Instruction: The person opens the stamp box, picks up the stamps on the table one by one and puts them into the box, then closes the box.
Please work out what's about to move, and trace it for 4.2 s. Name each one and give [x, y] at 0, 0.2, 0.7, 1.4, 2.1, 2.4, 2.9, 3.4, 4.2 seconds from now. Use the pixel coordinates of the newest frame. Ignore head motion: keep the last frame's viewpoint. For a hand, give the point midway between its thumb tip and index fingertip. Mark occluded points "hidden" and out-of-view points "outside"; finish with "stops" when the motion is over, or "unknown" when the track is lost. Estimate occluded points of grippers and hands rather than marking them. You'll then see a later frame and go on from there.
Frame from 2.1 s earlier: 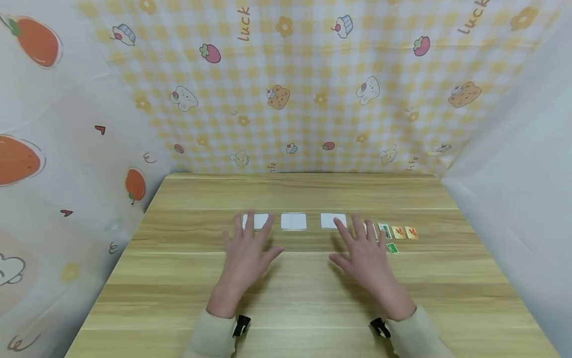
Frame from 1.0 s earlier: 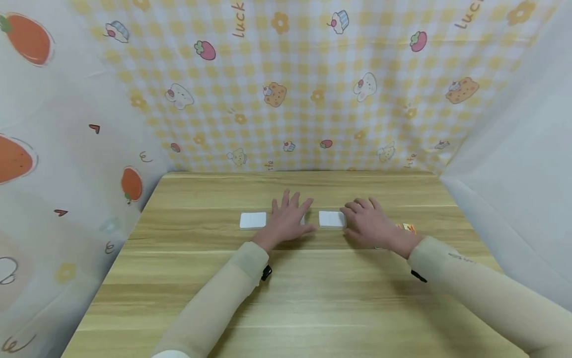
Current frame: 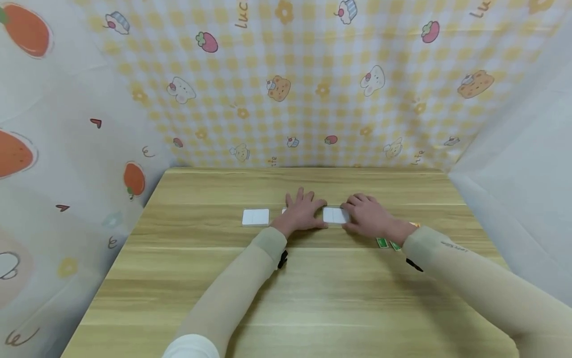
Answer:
clear plastic box lid: [336, 215] [336, 214] [337, 216] [336, 218] [338, 218] [338, 218] [339, 217] [339, 205] [335, 191]
right hand: [340, 217] [339, 218] [339, 219] [340, 221] [340, 223] [342, 223] [344, 221] [345, 209] [339, 190]

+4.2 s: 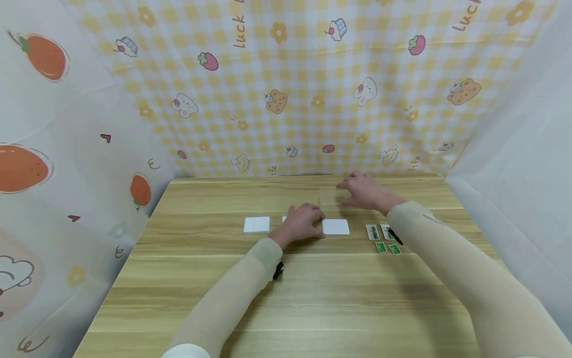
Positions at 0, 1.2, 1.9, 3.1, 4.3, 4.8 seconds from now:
left hand: [323, 228] [323, 229] [323, 229] [287, 223] [284, 226] [283, 227]
right hand: [337, 196] [335, 203] [335, 200] [309, 211] [296, 228] [296, 228]

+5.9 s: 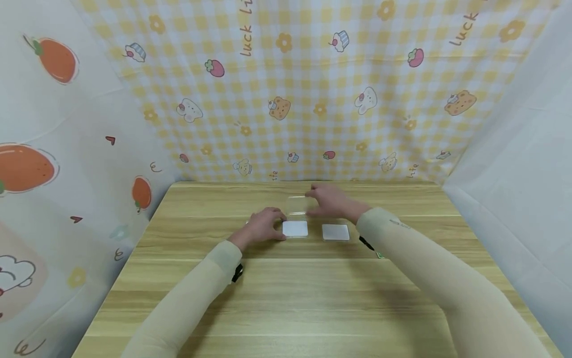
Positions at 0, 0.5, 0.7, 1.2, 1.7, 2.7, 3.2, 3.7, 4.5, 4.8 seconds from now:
right hand: [303, 207] [300, 197] [300, 200] [302, 210] [300, 209] [298, 198] [286, 199] [269, 214] [259, 232] [260, 232]

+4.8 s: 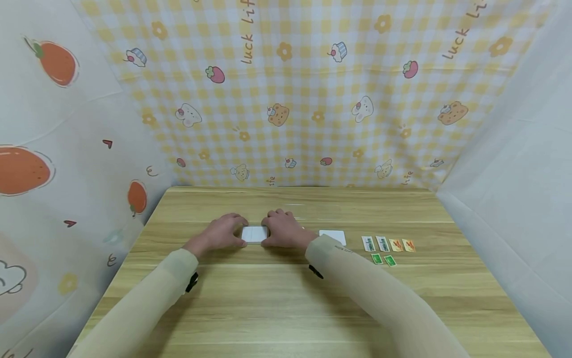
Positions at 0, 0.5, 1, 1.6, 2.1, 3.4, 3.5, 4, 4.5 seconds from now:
clear plastic box lid: [255, 234] [254, 234] [254, 234] [255, 233] [262, 213] [256, 211] stops
right hand: [257, 237] [257, 238] [256, 236] [258, 237] [266, 219] [262, 212] stops

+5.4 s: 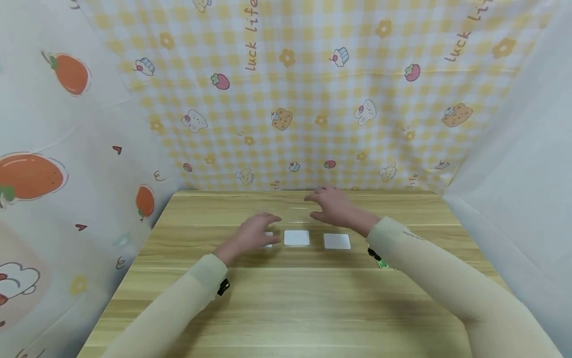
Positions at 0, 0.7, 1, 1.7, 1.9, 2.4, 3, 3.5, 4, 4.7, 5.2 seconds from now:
white stamp with dark green picture: [374, 248] [374, 248] [374, 248] [374, 246] [374, 246] [374, 245] [372, 243] [363, 240] [350, 238] [345, 239] [346, 240]
left hand: [278, 231] [311, 235] [319, 239] [325, 242] stops
right hand: [304, 209] [354, 229] [365, 237] [367, 245] [366, 245] [366, 246] [365, 244] [358, 237] [345, 236] [339, 238] [339, 238]

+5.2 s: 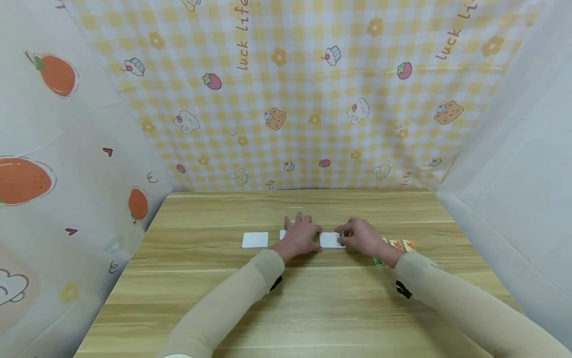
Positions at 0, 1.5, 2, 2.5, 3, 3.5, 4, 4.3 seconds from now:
right hand: [334, 237] [347, 228] [372, 233] [378, 244] stops

